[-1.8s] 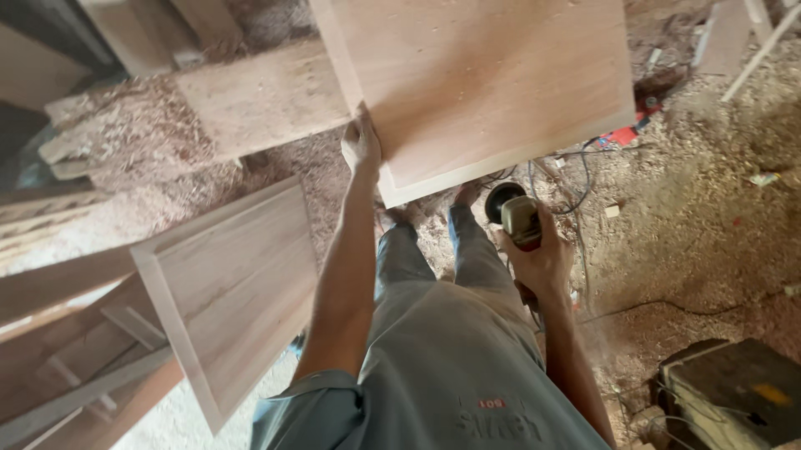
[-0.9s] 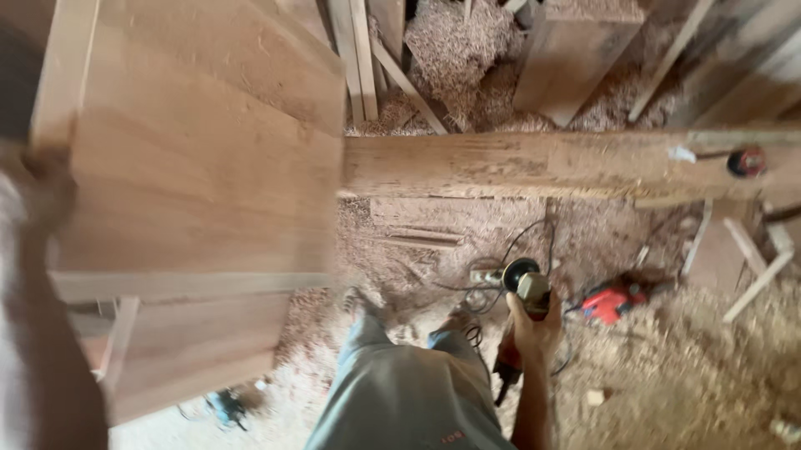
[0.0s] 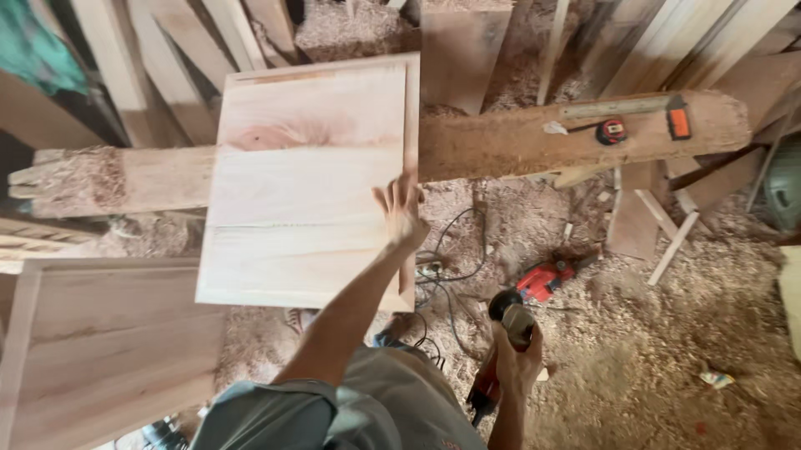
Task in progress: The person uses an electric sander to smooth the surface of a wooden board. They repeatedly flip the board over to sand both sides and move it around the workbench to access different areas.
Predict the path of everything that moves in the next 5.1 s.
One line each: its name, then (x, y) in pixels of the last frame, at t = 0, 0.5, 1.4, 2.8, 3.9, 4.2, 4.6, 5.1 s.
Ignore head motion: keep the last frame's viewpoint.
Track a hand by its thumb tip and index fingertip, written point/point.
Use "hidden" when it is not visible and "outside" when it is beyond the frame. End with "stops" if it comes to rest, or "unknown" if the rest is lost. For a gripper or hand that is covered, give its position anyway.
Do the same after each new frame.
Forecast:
square wooden panel with a reddish knot: (315, 183) (329, 187) (342, 197) (339, 206) (330, 210) (328, 211) (349, 209) (356, 210)
corded electric disc sander: (516, 325) (549, 318) (448, 308) (321, 322) (451, 323) (416, 313) (360, 317) (301, 324)
left hand: (413, 220)/(421, 189) (421, 200)/(417, 172) (272, 273)/(241, 290) (278, 264)/(241, 232) (261, 271)/(225, 237) (262, 273)/(227, 242) (283, 265)/(247, 236) (295, 265)/(260, 234)
right hand: (498, 328)/(531, 321) (529, 320)/(563, 317) (432, 321)/(458, 295) (317, 340)/(331, 300) (443, 333)/(465, 307) (409, 328)/(429, 293) (354, 337)/(370, 299) (297, 346)/(311, 305)

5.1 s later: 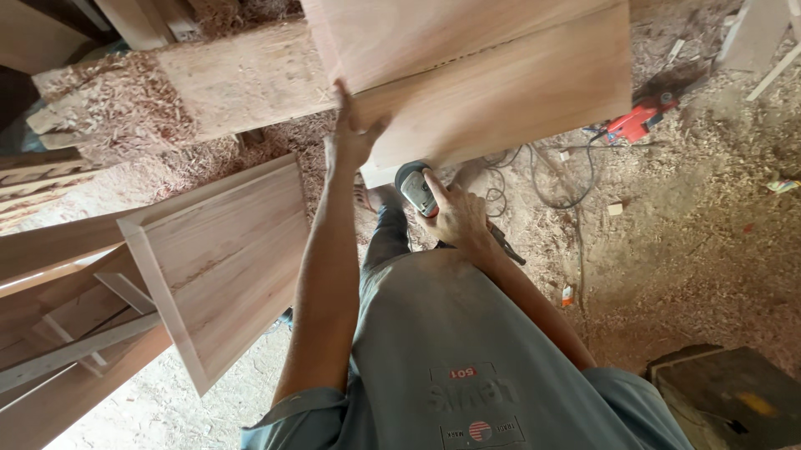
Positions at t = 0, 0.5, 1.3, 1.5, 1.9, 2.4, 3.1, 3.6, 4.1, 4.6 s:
square wooden panel with a reddish knot: (463, 25) (475, 42) (462, 14) outside (435, 5) (428, 10) (454, 1) outside (423, 10) (415, 7)
corded electric disc sander: (418, 191) (382, 205) (510, 185) (578, 171) (696, 165) (621, 166) (372, 195) (383, 182) (531, 143) (659, 124)
left hand: (390, 119)/(332, 79) (397, 121)/(345, 82) (369, 112)/(364, 116) (426, 139)/(425, 136) (494, 136)/(479, 136) (317, 155)/(300, 177) (343, 119)/(301, 86) (359, 118)/(310, 85) (333, 131)/(294, 98) (335, 142)/(291, 105)
right hand: (418, 215)/(427, 169) (384, 228)/(386, 185) (492, 203)/(524, 164) (555, 189)/(594, 152) (667, 176)/(718, 146) (595, 177)/(642, 144) (372, 219)/(380, 173) (384, 203)/(390, 155) (527, 165)/(545, 118) (644, 144)/(679, 103)

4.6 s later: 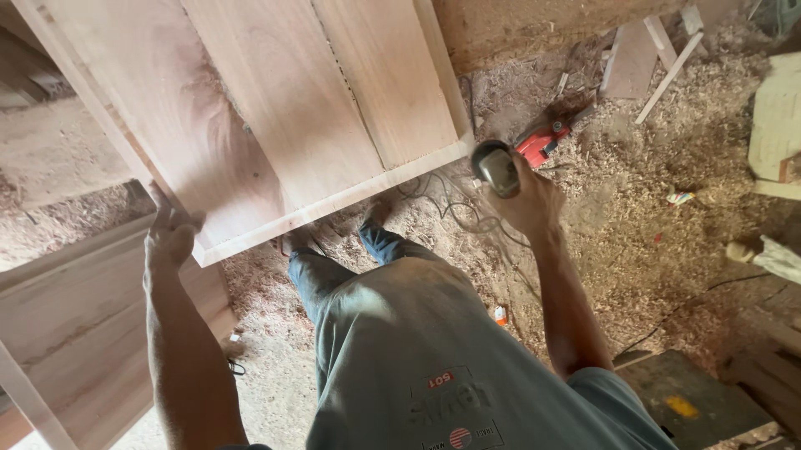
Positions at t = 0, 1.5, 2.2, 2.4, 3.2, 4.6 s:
square wooden panel with a reddish knot: (269, 81) (274, 83) (281, 82) (291, 80) (324, 75) (315, 81)
corded electric disc sander: (499, 171) (445, 180) (346, 207) (305, 221) (231, 254) (348, 206)
left hand: (201, 215)/(150, 183) (204, 213)/(152, 183) (204, 197)/(149, 169) (209, 190)/(152, 164) (228, 176)/(216, 164) (219, 191)/(173, 163)
right hand: (491, 189)/(511, 152) (441, 201)/(456, 157) (349, 232)/(350, 185) (314, 242)/(309, 197) (241, 277)/(230, 233) (345, 222)/(352, 188)

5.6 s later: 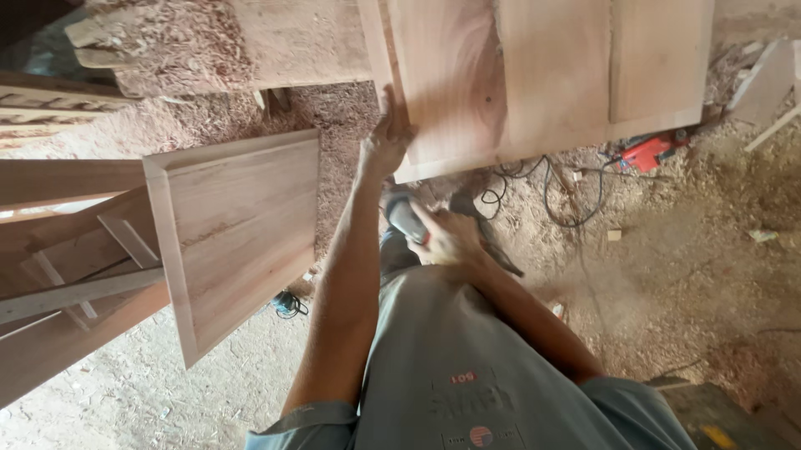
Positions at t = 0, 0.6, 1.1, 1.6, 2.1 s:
square wooden panel with a reddish knot: (544, 31) (550, 31) (560, 16) (549, 0) outside
corded electric disc sander: (407, 220) (424, 190) (473, 198) (603, 175) (733, 176)
left hand: (415, 120)/(392, 86) (419, 117)/(387, 79) (411, 138)/(391, 120) (385, 77)/(386, 85) (435, 138)/(429, 142)
right hand: (412, 233)/(417, 190) (421, 209)/(432, 167) (465, 213)/(482, 183) (578, 185)/(622, 160) (704, 183)/(740, 165)

